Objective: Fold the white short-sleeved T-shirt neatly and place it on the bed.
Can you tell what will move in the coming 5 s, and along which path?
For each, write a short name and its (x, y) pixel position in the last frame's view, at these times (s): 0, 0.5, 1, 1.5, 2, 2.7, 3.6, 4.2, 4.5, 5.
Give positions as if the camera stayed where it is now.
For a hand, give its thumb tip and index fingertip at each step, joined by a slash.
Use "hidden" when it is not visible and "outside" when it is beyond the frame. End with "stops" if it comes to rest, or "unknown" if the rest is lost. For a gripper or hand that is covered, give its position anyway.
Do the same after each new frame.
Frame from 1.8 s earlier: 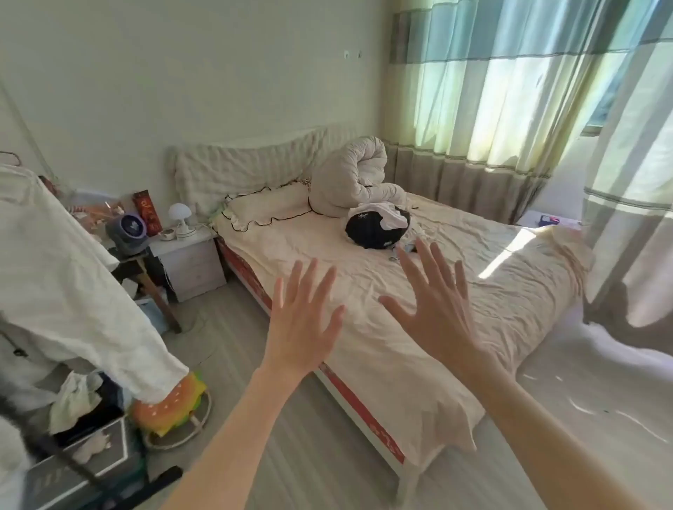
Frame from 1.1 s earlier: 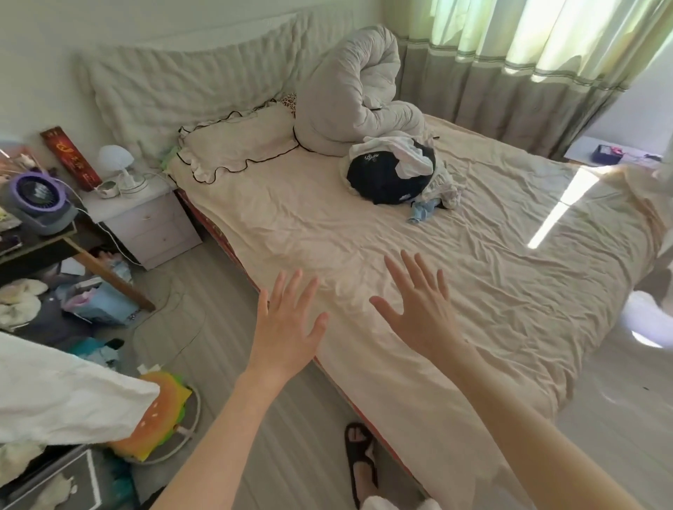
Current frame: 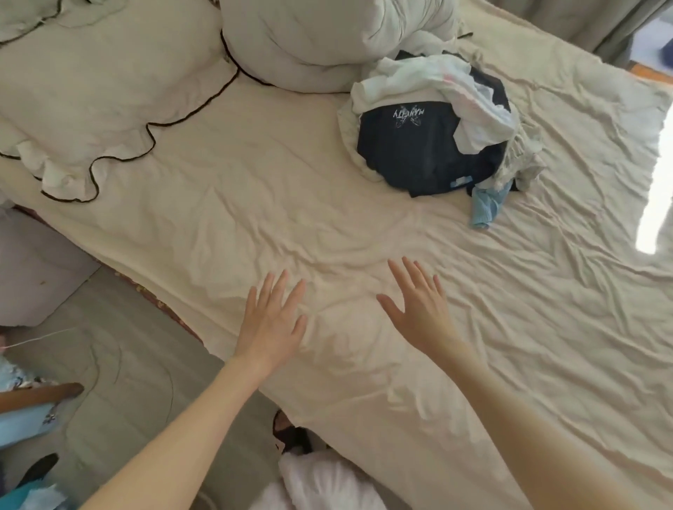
white T-shirt with pink lettering: (450, 91) (450, 91) (441, 90) (394, 151) (368, 261) (360, 254) (373, 441) outside (392, 461) (353, 323)
left hand: (304, 309)/(301, 273) (343, 216)/(343, 190) (342, 227)/(341, 195) (352, 159)/(348, 158) (356, 234)/(356, 214) (330, 236)/(321, 244) (283, 488)/(284, 493) outside (254, 464)/(257, 469) (282, 235)/(268, 251)
right hand: (380, 292)/(393, 256) (399, 154)/(406, 132) (429, 94)/(432, 82) (391, 165)/(390, 170) (402, 249)/(403, 228) (416, 229)/(414, 238) (496, 447)/(512, 455) (585, 445)/(602, 473) (524, 364)/(539, 381) (408, 221)/(413, 227)

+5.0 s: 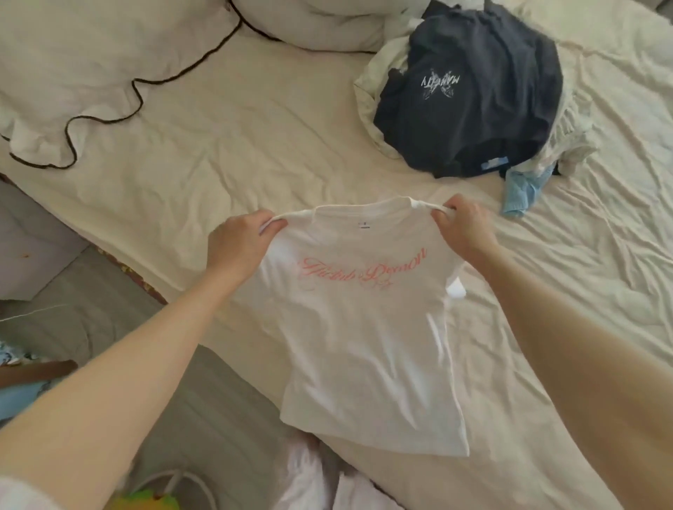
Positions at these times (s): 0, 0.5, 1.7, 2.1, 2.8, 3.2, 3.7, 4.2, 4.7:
white T-shirt with pink lettering: (363, 321) (364, 318) (365, 303) (366, 307) (368, 311) (388, 310) (387, 314) (387, 313) (376, 304)
left hand: (282, 215)/(265, 233) (264, 228)/(256, 223) (239, 231)/(238, 233) (235, 237)/(229, 224) (376, 309)/(377, 282) (405, 286)/(403, 274) (463, 256)/(466, 241) (472, 239)/(470, 225) (415, 341)/(416, 326)
right hand: (436, 204)/(442, 211) (373, 239)/(381, 225) (264, 298)/(267, 273) (269, 305)/(270, 283) (444, 295)/(447, 296) (478, 292)/(473, 293) (454, 302)/(449, 306) (477, 299)/(470, 297) (449, 355)/(449, 347)

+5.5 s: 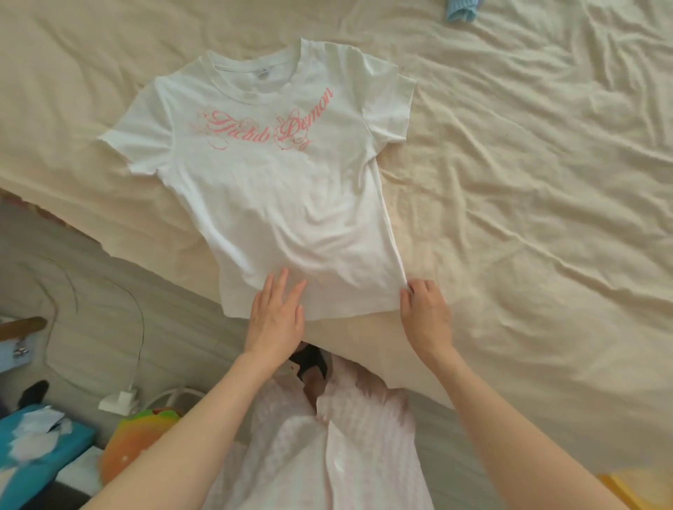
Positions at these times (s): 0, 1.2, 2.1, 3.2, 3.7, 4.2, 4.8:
white T-shirt with pink lettering: (284, 189) (277, 222) (291, 212) (259, 186) (277, 205) (268, 209) (281, 199)
left hand: (297, 301)/(300, 272) (179, 330)/(186, 337) (128, 208)/(117, 205) (187, 135)/(194, 134) (197, 202)/(191, 202) (178, 214)/(178, 204) (216, 168)/(209, 141)
right hand: (407, 289)/(406, 293) (430, 308)/(422, 316) (228, 213)/(230, 181) (218, 221)/(215, 214) (183, 124)/(202, 115) (183, 118)/(200, 121) (284, 174)/(286, 161)

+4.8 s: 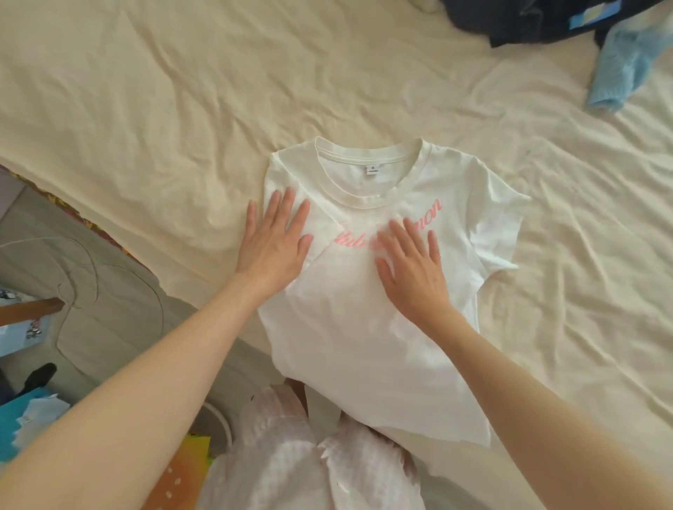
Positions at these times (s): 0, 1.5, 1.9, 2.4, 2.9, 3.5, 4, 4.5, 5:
white T-shirt with pink lettering: (373, 284) (390, 290) (385, 283) (378, 290) (367, 295) (369, 315) (390, 366) (385, 260) (370, 226)
left hand: (306, 232)/(301, 197) (469, 176)/(458, 155) (435, 191)/(416, 189) (367, 233)/(363, 203) (281, 328)/(263, 312) (277, 451)/(277, 437) (247, 481)/(252, 478) (234, 195)/(241, 202) (250, 269)/(242, 265)
right hand: (383, 257)/(381, 235) (438, 294)/(434, 272) (436, 271)/(433, 246) (424, 265)/(420, 241) (465, 369)/(477, 348) (465, 441)/(463, 433) (529, 465)/(526, 460) (543, 217)/(535, 213) (490, 274)/(488, 281)

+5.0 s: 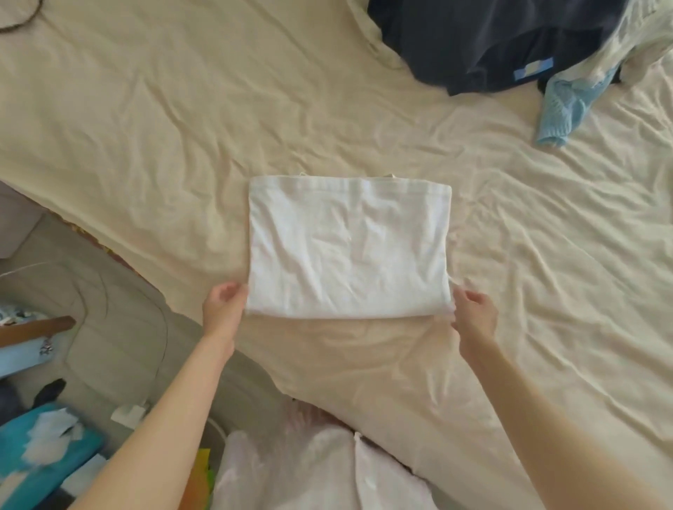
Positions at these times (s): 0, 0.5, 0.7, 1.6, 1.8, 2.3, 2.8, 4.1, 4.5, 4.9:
white T-shirt with pink lettering: (349, 248) (351, 263) (358, 293) (413, 285) (413, 286) (414, 288) (434, 334) (415, 295) (415, 295) (458, 359)
left hand: (245, 287)/(238, 284) (248, 317)/(246, 311) (262, 354)/(263, 356) (374, 378)/(382, 348) (369, 369)/(373, 362) (379, 343)/(379, 343) (397, 375)/(394, 388) (376, 291)/(361, 264) (375, 292)/(363, 272) (401, 346)/(394, 330)
right hand: (455, 288)/(454, 295) (448, 319)/(450, 320) (460, 347)/(458, 345) (461, 319)/(457, 323) (460, 332)/(461, 330) (450, 335)/(448, 335) (480, 372)/(482, 374) (462, 289)/(478, 275) (451, 295)/(444, 288) (506, 351)/(504, 339)

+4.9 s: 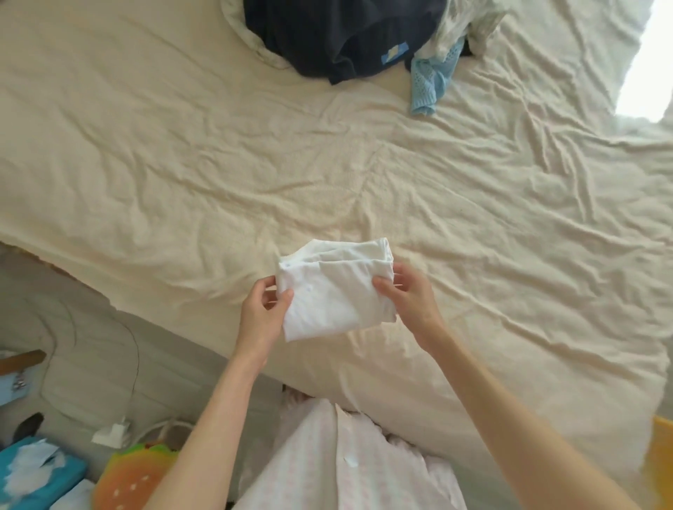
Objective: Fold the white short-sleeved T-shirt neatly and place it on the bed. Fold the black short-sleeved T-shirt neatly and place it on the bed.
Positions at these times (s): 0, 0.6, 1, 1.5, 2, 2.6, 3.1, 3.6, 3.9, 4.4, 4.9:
white T-shirt with pink lettering: (336, 290) outside outside outside outside outside outside outside stops
left hand: (291, 289)/(284, 277) (438, 457)/(450, 454) outside outside outside outside outside (670, 234)/(649, 234) outside outside outside
right hand: (375, 278)/(375, 269) outside/(576, 506) outside outside outside outside outside outside outside outside outside

